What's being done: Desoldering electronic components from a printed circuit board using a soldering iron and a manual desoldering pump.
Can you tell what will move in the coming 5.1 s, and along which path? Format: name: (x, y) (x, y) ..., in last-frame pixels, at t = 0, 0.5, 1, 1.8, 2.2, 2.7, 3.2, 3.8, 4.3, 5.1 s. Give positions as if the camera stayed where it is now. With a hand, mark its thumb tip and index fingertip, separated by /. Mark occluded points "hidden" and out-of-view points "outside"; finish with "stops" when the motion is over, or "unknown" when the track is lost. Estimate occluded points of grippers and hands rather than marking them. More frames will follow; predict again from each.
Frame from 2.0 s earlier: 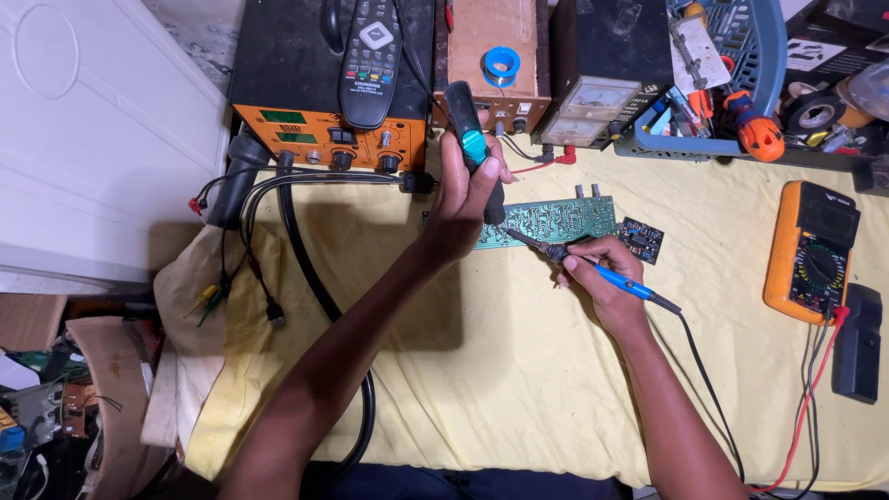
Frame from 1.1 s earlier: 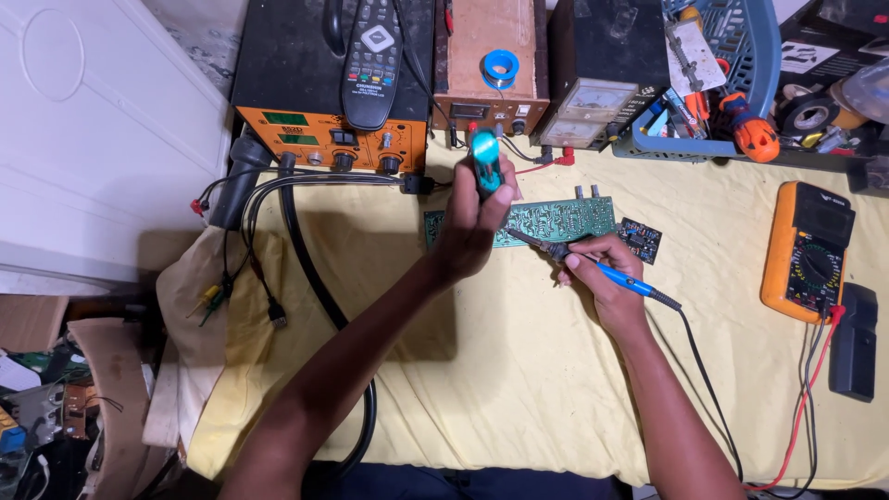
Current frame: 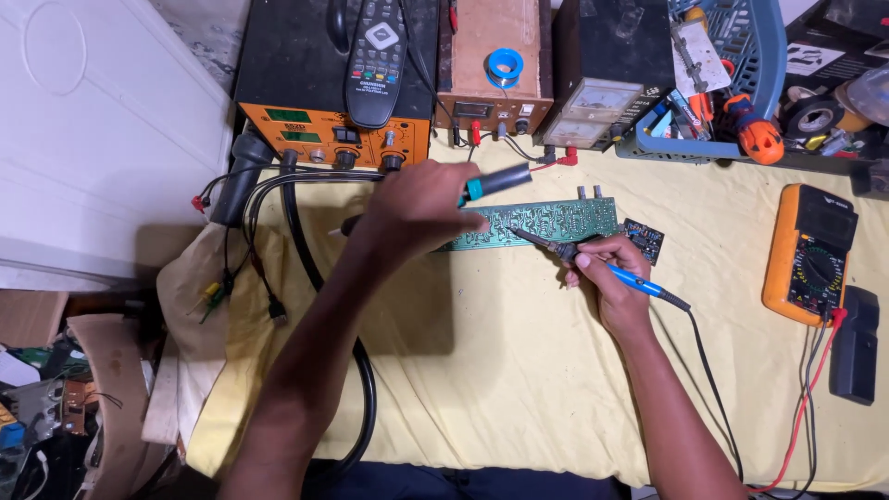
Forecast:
black and teal desoldering pump: (438, 199) (431, 216) (432, 215) (464, 185) (490, 144) (482, 145) (484, 148) (458, 119) (49, 146) (430, 212)
left hand: (479, 224)/(475, 194) (469, 245)/(464, 205) (467, 242)/(463, 203) (475, 201)/(489, 165) (508, 155)/(509, 124) (497, 155)/(503, 126) (500, 161)/(506, 135) (490, 146)/(496, 105) outside/(36, 132) (464, 235)/(461, 199)
right hand: (579, 258)/(581, 248) (572, 258)/(574, 250) (569, 261)/(572, 253) (566, 265)/(571, 256) (568, 264)/(571, 256) (567, 263)/(570, 255) (566, 264)/(571, 255) (594, 250)/(599, 245) (595, 252)/(600, 248) (572, 261)/(575, 253)

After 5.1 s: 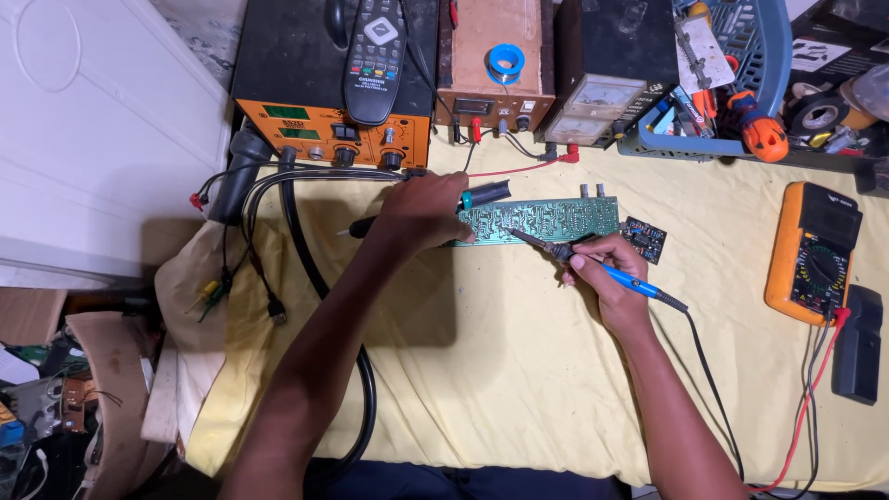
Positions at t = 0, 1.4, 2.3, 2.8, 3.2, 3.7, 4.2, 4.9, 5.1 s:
black and teal desoldering pump: (431, 210) (488, 146) (488, 159) (436, 119) (67, 124) (57, 139) (436, 96) (471, 141) (472, 141)
left hand: (465, 234)/(462, 197) (505, 152)/(506, 128) (507, 167)/(505, 144) (460, 141)/(469, 106) outside/(18, 102) outside/(4, 129) (469, 108)/(452, 57) (492, 145)/(484, 119) (492, 147)/(485, 121)
right hand: (574, 260)/(577, 252) (572, 262)/(575, 254) (571, 260)/(574, 251) (588, 254)/(595, 252) (601, 249)/(606, 248) (595, 250)/(600, 249) (579, 256)/(584, 257) (574, 260)/(577, 252) (573, 258)/(574, 249)

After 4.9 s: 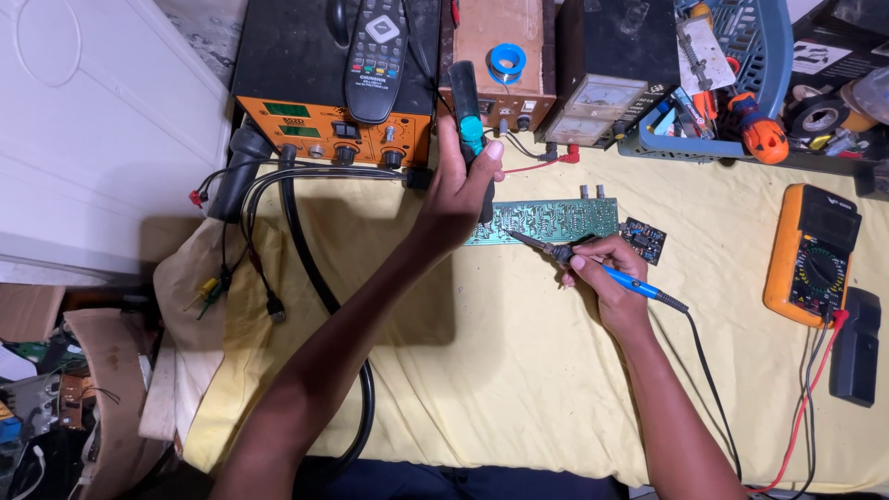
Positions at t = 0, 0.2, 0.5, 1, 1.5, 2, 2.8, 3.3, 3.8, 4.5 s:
black and teal desoldering pump: (472, 140) (473, 140) (473, 140) (473, 140) (480, 149) (481, 155) (455, 136) (18, 129) (423, 236) (433, 231)
left hand: (493, 144)/(485, 118) (493, 146)/(487, 120) (493, 148)/(488, 122) (493, 148)/(488, 122) (495, 156)/(498, 131) (495, 163)/(498, 137) (490, 156)/(481, 124) outside (470, 258)/(457, 213) (471, 249)/(466, 208)
right hand: (574, 260)/(577, 252) (573, 258)/(574, 249) (568, 265)/(573, 256) (567, 269)/(572, 257) (567, 266)/(571, 256) (568, 266)/(571, 256) (583, 260)/(584, 251) (592, 256)/(596, 251) (596, 263)/(596, 254) (588, 263)/(590, 255)

